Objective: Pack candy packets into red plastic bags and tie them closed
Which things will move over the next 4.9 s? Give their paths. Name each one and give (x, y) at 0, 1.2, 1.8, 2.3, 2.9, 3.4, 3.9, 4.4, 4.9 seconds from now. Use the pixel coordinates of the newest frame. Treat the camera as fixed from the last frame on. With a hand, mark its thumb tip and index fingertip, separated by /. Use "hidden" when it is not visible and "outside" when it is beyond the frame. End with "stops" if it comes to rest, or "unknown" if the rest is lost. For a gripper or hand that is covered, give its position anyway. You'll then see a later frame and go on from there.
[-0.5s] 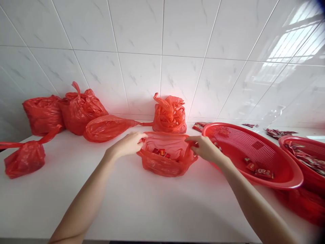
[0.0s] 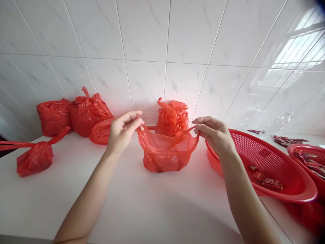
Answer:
red plastic bag: (167, 152) (172, 152) (168, 139) (171, 149) (173, 146) (166, 142) (171, 151) stops
left hand: (143, 121)/(143, 114) (176, 120)/(170, 107) (147, 113)/(144, 102) (156, 121)/(148, 107) (161, 128)/(158, 131) (165, 120)/(159, 127) (173, 128)/(169, 129) (176, 128)/(178, 126) (175, 127)/(177, 128)
right hand: (197, 126)/(196, 124) (173, 139)/(174, 129) (198, 115)/(196, 120) (192, 116)/(190, 124) (199, 115)/(196, 122) (188, 118)/(186, 125) (176, 125)/(179, 134) (177, 125)/(180, 133) (175, 132)/(179, 137)

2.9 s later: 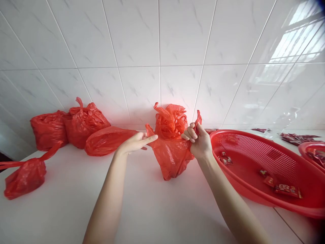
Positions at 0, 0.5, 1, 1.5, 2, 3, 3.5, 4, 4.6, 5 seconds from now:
red plastic bag: (172, 156) (162, 153) (168, 162) (170, 161) (168, 162) (170, 164) (168, 164) (168, 163) (167, 166) (165, 164)
left hand: (157, 137)/(155, 139) (159, 129)/(153, 137) (169, 137)/(165, 137) (172, 137)/(174, 134) (171, 136)/(173, 136) (167, 148)/(172, 147) (172, 143)/(172, 145) (163, 139)/(165, 140) (157, 143)/(157, 144) (163, 139)/(164, 131)
right hand: (197, 119)/(194, 128) (186, 124)/(184, 132) (172, 132)/(176, 141) (173, 132)/(177, 140) (172, 140)/(176, 146) (175, 143)/(170, 136) (170, 144)/(168, 134) (178, 148)/(176, 149) (199, 177)/(196, 184) (183, 139)/(183, 141)

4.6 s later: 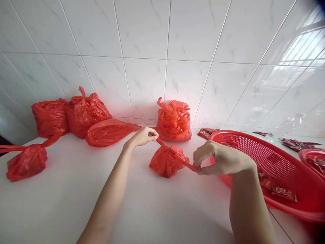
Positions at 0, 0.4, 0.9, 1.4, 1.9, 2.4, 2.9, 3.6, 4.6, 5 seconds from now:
red plastic bag: (168, 161) (169, 159) (172, 163) (167, 165) (181, 146) (181, 145) (176, 152) (168, 152) (167, 161) (172, 161)
left hand: (158, 138)/(159, 139) (166, 134)/(168, 126) (182, 134)/(175, 131) (165, 120)/(158, 120) (179, 143)/(179, 126) (176, 151)/(182, 136) (177, 132)/(181, 135) (164, 119)/(164, 124) (173, 125)/(177, 127) (175, 128)/(178, 128)
right hand: (201, 174)/(198, 180) (188, 135)/(187, 138) (178, 138)/(177, 127) (162, 150)/(165, 151) (181, 126)/(179, 129) (181, 126)/(178, 131) (169, 146)/(168, 142) (176, 137)/(185, 146) (176, 141)/(176, 136) (174, 139)/(176, 140)

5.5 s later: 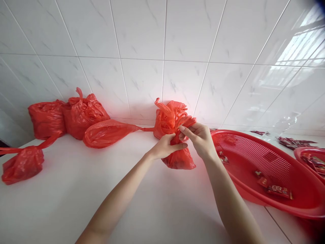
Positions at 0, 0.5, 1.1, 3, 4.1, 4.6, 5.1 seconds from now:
red plastic bag: (179, 154) (179, 157) (172, 156) (17, 173) stops
red plastic bag: hidden hidden hidden hidden (162, 136) (175, 144) (182, 148)
left hand: (189, 145)/(180, 145) (192, 149)/(186, 148) (179, 133)/(179, 144) unknown
right hand: (181, 126)/(181, 132) (186, 127)/(185, 132) (174, 146)/(177, 143) (187, 163)/(181, 150) (190, 141)/(193, 114) (195, 142)/(184, 141) (193, 147)/(191, 152)

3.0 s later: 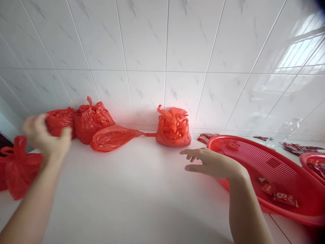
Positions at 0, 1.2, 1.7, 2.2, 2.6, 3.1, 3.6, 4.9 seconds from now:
red plastic bag: hidden (164, 141) (176, 148) (183, 152) (190, 171) (182, 172) (184, 166) (168, 167)
right hand: (187, 166)/(182, 154) (189, 145)/(192, 120) (195, 146)/(185, 146) (194, 152)/(192, 156) (189, 159)/(187, 161) (183, 174)/(180, 166) (188, 164)/(176, 152) (175, 184)/(167, 182)

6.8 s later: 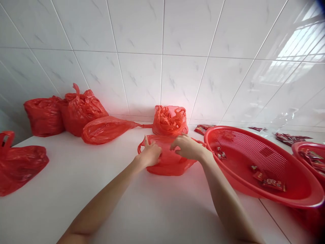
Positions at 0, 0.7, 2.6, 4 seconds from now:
left hand: (159, 159)/(160, 161) (150, 161)/(152, 160) outside unknown
right hand: (179, 151)/(171, 153) (183, 160)/(179, 154) unknown

